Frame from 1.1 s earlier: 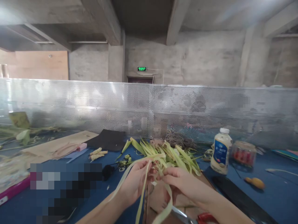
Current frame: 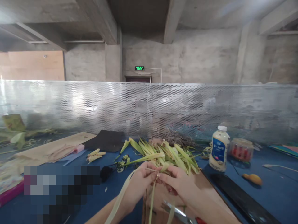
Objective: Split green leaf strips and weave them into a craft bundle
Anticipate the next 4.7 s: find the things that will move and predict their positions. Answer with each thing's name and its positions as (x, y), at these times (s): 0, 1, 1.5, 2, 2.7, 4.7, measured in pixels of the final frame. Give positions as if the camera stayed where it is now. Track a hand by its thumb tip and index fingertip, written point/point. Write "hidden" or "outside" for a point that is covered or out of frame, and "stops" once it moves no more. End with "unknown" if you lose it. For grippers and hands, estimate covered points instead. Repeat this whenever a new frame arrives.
left hand: (162, 173)/(158, 174) (155, 179)/(155, 185) (161, 177)/(155, 176) (161, 178)/(157, 175) (162, 181)/(160, 173) unknown
right hand: (157, 174)/(157, 174) (163, 170)/(162, 169) (161, 172)/(161, 172) (161, 173)/(160, 172) (161, 174)/(160, 174) (167, 173)/(161, 162)

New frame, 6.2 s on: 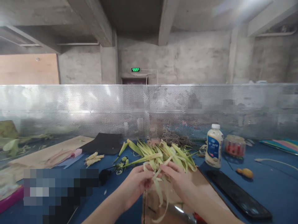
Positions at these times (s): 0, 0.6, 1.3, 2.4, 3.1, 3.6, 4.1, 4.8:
left hand: (156, 174)/(157, 172) (159, 175)/(160, 161) (156, 168)/(158, 165) (158, 177)/(161, 175) (161, 183)/(165, 181) (162, 185)/(164, 184) (160, 184)/(163, 185) (162, 183)/(164, 186)
right hand: (162, 166)/(160, 170) (161, 166)/(162, 170) (161, 166)/(164, 175) (161, 168)/(160, 173) (164, 167)/(162, 169) (165, 166)/(165, 169) unknown

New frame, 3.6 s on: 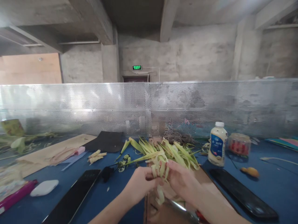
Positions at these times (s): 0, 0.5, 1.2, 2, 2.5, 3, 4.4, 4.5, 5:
bunch of pale green leaf strips: (159, 170) (160, 174) (161, 176) (162, 176) (162, 173) (161, 173) (159, 178) (158, 178) (157, 175)

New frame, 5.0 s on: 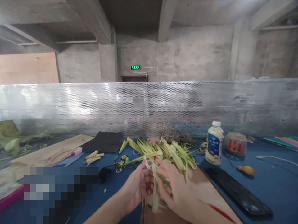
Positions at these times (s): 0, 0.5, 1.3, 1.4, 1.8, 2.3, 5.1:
bunch of pale green leaf strips: (154, 175) (150, 173) (148, 170) (148, 170) (147, 165) (147, 163) (147, 169)
left hand: (147, 160)/(157, 175) (151, 164)/(158, 172) (144, 160)/(146, 171) (144, 159)/(145, 171) (140, 153)/(139, 165) (136, 150)/(140, 158) (135, 153)/(137, 165)
right hand: (161, 182)/(158, 161) (157, 189)/(152, 163) (158, 190)/(149, 170) (157, 187)/(148, 173) (164, 177)/(155, 158) (165, 165)/(155, 155) (161, 204)/(155, 186)

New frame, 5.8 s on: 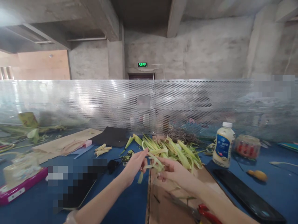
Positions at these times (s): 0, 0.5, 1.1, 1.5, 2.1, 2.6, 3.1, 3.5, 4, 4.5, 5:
left hand: (148, 149)/(151, 159) (150, 152)/(148, 163) (147, 151)/(148, 159) (146, 151)/(146, 159) (144, 149)/(144, 157) (147, 150)/(146, 159) (152, 153)/(152, 160) (152, 152)/(152, 159) (146, 150)/(144, 159) (153, 155)/(152, 164) (159, 158)/(157, 164)
right hand: (159, 174)/(152, 157) (161, 172)/(157, 154) (166, 169)/(165, 149) (169, 170)/(165, 151) (170, 172)/(165, 151) (169, 171)/(164, 153) (167, 169)/(163, 150) (167, 169)/(164, 150) (168, 166)/(165, 149) (161, 174)/(158, 153) (163, 171)/(159, 162)

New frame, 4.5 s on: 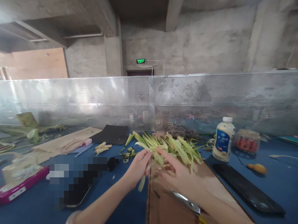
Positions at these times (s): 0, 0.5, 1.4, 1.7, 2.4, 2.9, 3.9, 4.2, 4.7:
bunch of pale green leaf strips: (155, 157) (157, 158) (158, 157) (159, 159) (160, 163) (158, 160) (156, 157) (157, 157) (160, 159)
left hand: (153, 151)/(152, 160) (158, 154)/(157, 160) (158, 159)/(159, 160) (156, 167)/(163, 166) (161, 159)/(162, 171) (156, 154)/(155, 164) (152, 153)/(150, 162) (154, 153)/(153, 161) (160, 157)/(157, 164)
right hand: (161, 170)/(157, 150) (163, 167)/(158, 158) (168, 166)/(162, 151) (169, 166)/(162, 150) (167, 169)/(159, 152) (164, 167)/(160, 149) (167, 168)/(163, 147) (167, 169)/(162, 148) (164, 166)/(160, 160)

